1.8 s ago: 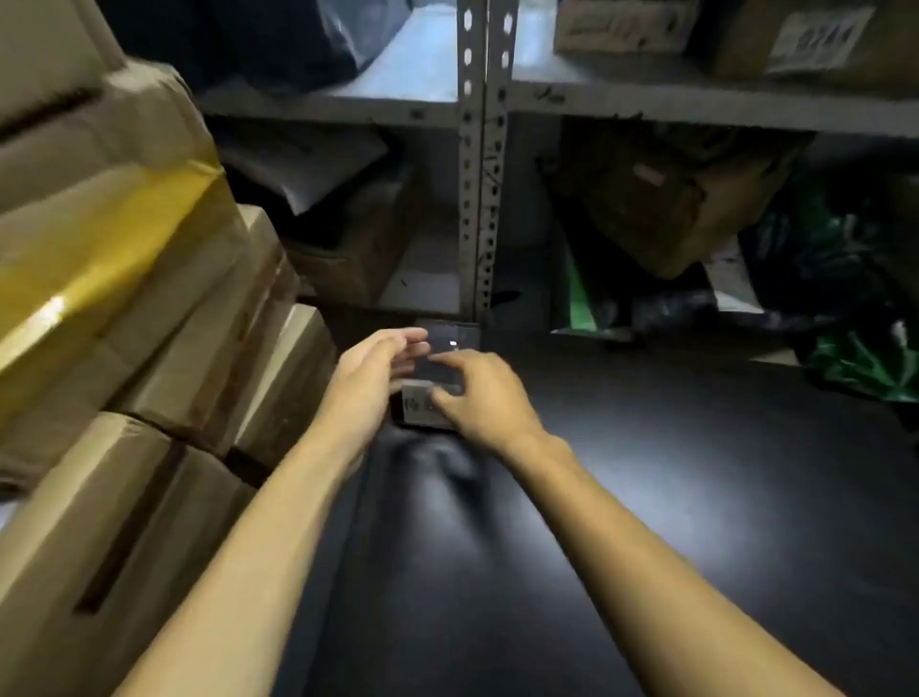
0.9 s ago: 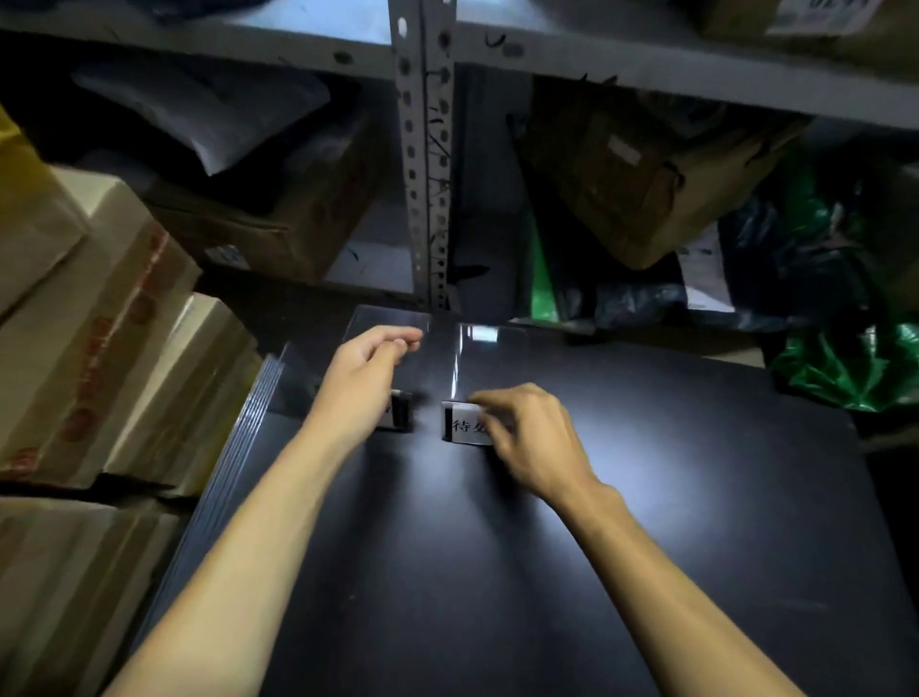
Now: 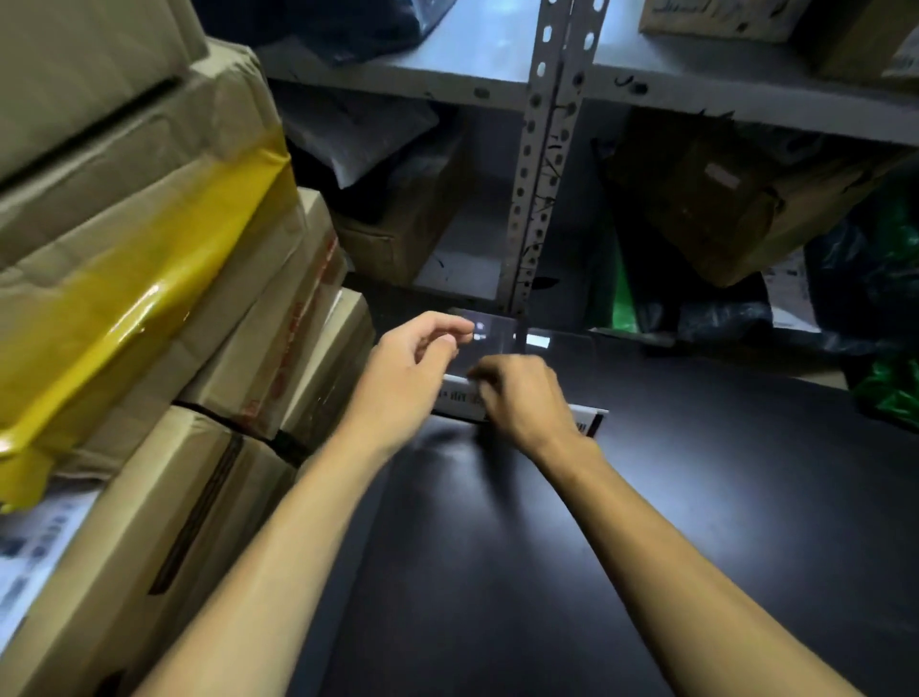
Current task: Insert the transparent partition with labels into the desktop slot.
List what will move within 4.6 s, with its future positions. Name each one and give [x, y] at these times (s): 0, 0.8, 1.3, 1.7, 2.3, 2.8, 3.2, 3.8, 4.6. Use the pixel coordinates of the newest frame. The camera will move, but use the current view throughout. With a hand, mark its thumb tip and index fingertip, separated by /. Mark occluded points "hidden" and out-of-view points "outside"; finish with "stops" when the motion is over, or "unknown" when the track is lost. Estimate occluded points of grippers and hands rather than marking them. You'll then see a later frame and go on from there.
clear label holder marked 处理中: [459, 397] [590, 359] [748, 387] [768, 373] [679, 453] [670, 464] stops
clear label holder marked 已完成: hidden [495, 411] [495, 411] [495, 411] [495, 411] [495, 411] [484, 398] [467, 380] [808, 355]
left hand: [445, 340]/[476, 328] [546, 343]/[574, 309] [714, 360]/[713, 306] [729, 372]/[757, 359] [658, 431]/[682, 428] [626, 438]/[664, 424] [534, 363]/[577, 359] [439, 362]/[471, 320] [781, 333]/[796, 333]
right hand: [480, 386]/[467, 371] [619, 336]/[602, 317] [792, 387]/[780, 386] [815, 387]/[816, 356] [713, 448]/[720, 455] [709, 452]/[700, 432] [585, 380]/[571, 362] [478, 359]/[464, 356] [844, 353]/[884, 292]

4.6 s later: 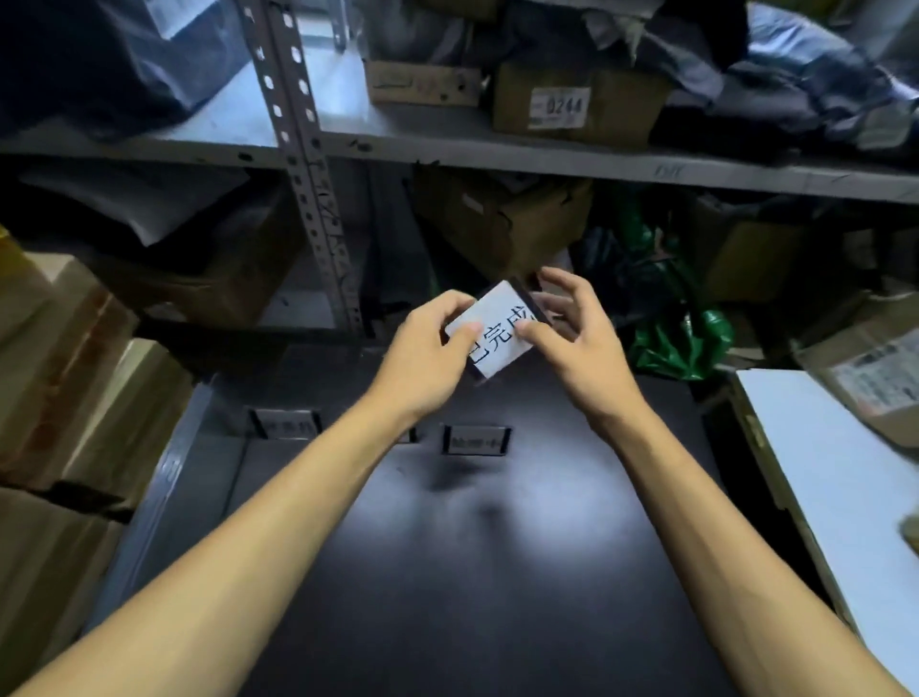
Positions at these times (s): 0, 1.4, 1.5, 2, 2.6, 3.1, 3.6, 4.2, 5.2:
clear label holder marked 待处理: [406, 434] [406, 434] [406, 434] [406, 434] [406, 434] [406, 434] [406, 434] [406, 434] [378, 425]
clear label holder marked 已完成: [492, 331] [583, 446] stops
clear label holder marked 异常件: [286, 423] [286, 423] [286, 423] [290, 424] [363, 340] [672, 406] [677, 444] [676, 454] [682, 455]
left hand: [474, 318]/[487, 316] [523, 382]/[538, 377] [447, 365]/[468, 364] [243, 389]/[272, 381] [345, 333]/[353, 304] [654, 383]/[671, 371] [652, 428]/[670, 416] [651, 450]/[672, 427] [328, 393]/[363, 380]
right hand: [518, 325]/[534, 278] [559, 379]/[550, 337] [491, 357]/[482, 326] [278, 421]/[274, 402] [381, 325]/[359, 309] [700, 398]/[671, 377] [700, 435]/[675, 421] [705, 448]/[674, 430] [379, 411]/[370, 376]

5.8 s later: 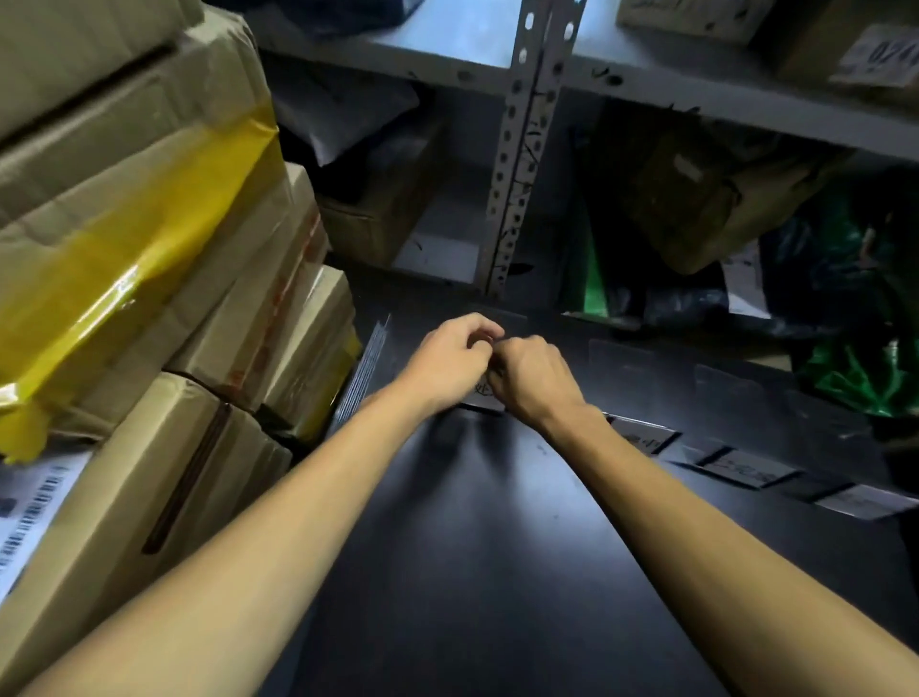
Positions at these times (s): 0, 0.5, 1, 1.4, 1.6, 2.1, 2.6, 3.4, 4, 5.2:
clear label holder marked 处理中: [640, 434] [640, 434] [625, 430] [604, 422] stops
clear label holder marked 已完成: [747, 467] [747, 467] [747, 467] [747, 467] [747, 467] [740, 464] [743, 467] [724, 460] stops
clear label holder marked 异常件: [866, 502] [866, 502] [866, 502] [866, 502] [866, 502] [866, 502] [866, 502] [835, 463] [830, 492] [830, 492]
left hand: [475, 347]/[504, 336] [554, 384]/[578, 362] [603, 412]/[622, 407] [581, 402]/[596, 390] [628, 409]/[642, 375] [733, 464]/[751, 441] [740, 455]/[754, 425] [758, 444]/[756, 399] [318, 558]/[368, 513] [232, 682]/[249, 559]
right hand: [497, 368]/[492, 364] [611, 391]/[593, 366] [645, 427]/[619, 411] [618, 420]/[602, 390] [674, 414]/[653, 374] [773, 472]/[747, 441] [769, 468]/[755, 414] [816, 478]/[801, 442] [470, 527]/[428, 475] [267, 513]/[281, 512]

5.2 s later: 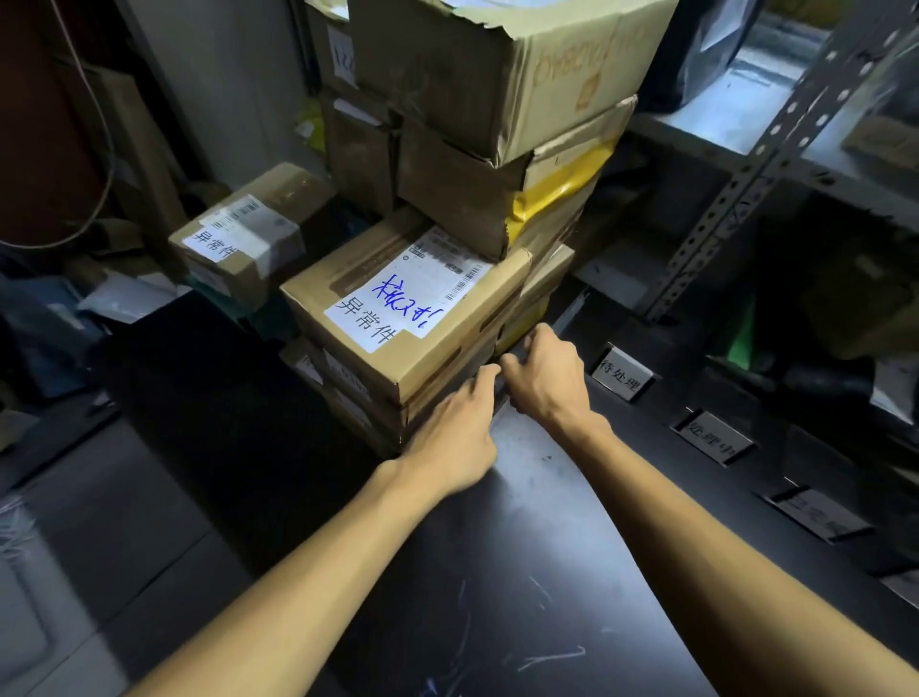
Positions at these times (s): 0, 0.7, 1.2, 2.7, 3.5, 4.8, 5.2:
long transparent L-shaped partition: [505, 385] [591, 332] [691, 416] [655, 442] [663, 440] [657, 449] [657, 449]
long transparent L-shaped partition: hidden hidden hidden hidden hidden [542, 328] [618, 385]
left hand: [474, 425]/[499, 370] [551, 380]/[612, 292] [693, 413]/[699, 392] [623, 471]/[633, 471] [637, 401]/[654, 407] [552, 355]/[547, 361] [621, 376]/[632, 374]
right hand: [511, 354]/[523, 354] [618, 288]/[674, 257] [792, 371]/[768, 376] [716, 402]/[710, 410] [727, 358]/[735, 346] [553, 303]/[572, 306] [674, 334]/[680, 343]

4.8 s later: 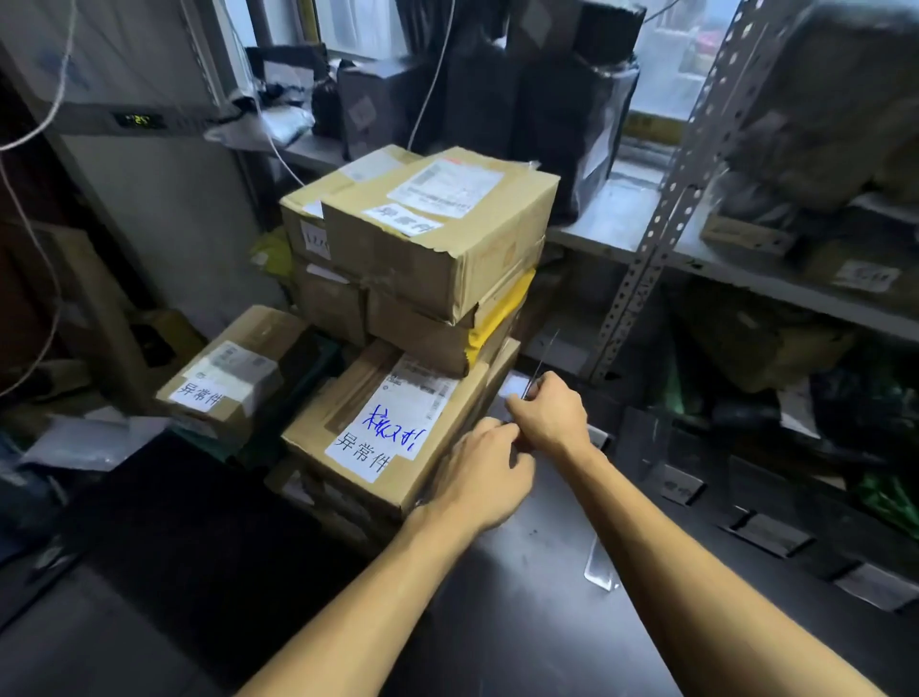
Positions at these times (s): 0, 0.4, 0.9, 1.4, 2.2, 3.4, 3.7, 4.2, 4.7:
long transparent L-shaped partition: [508, 420] [581, 460] [594, 607] [585, 634] [589, 660] [586, 676] stops
long transparent L-shaped partition: hidden hidden hidden hidden hidden hidden [482, 489] [485, 482] [540, 425]
left hand: [523, 450]/[520, 456] [582, 459]/[589, 454] [583, 614]/[589, 582] [576, 673]/[586, 635] outside/[595, 659] [532, 529]/[549, 515] [486, 525]/[479, 474] [492, 507]/[488, 465] [560, 440]/[559, 406]
right hand: [514, 398]/[529, 399] [614, 415]/[620, 421] [641, 572]/[644, 556] [631, 608]/[652, 543] [629, 630]/[661, 574] [571, 507]/[572, 500] [491, 481]/[504, 484] [482, 460]/[492, 465] [561, 388]/[572, 391]

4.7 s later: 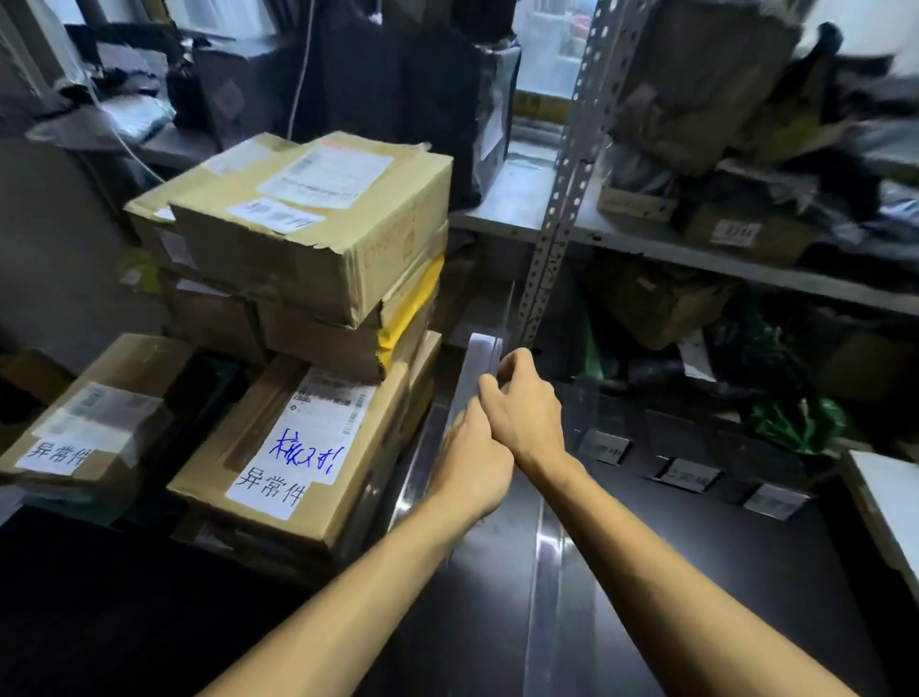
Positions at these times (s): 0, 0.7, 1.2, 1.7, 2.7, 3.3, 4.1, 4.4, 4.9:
long transparent L-shaped partition: [472, 417] [752, 473] [685, 472] [669, 482] [665, 523] stops
long transparent L-shaped partition: hidden hidden hidden hidden hidden [414, 493] [546, 434] [682, 533] [707, 686]
left hand: [492, 429]/[488, 394] [715, 437]/[709, 430] [668, 497]/[667, 489] [649, 524]/[642, 499] [569, 435]/[586, 431] [414, 512]/[422, 480] [527, 437]/[507, 398] [669, 538]/[632, 490] [685, 662]/[673, 645]
right hand: [486, 377]/[498, 377] [750, 410]/[736, 411] [708, 438]/[697, 429] [691, 455]/[684, 455] [584, 415]/[569, 408] [410, 470]/[432, 480] [586, 374]/[608, 403] [729, 458]/[728, 451] [736, 609]/[734, 581]

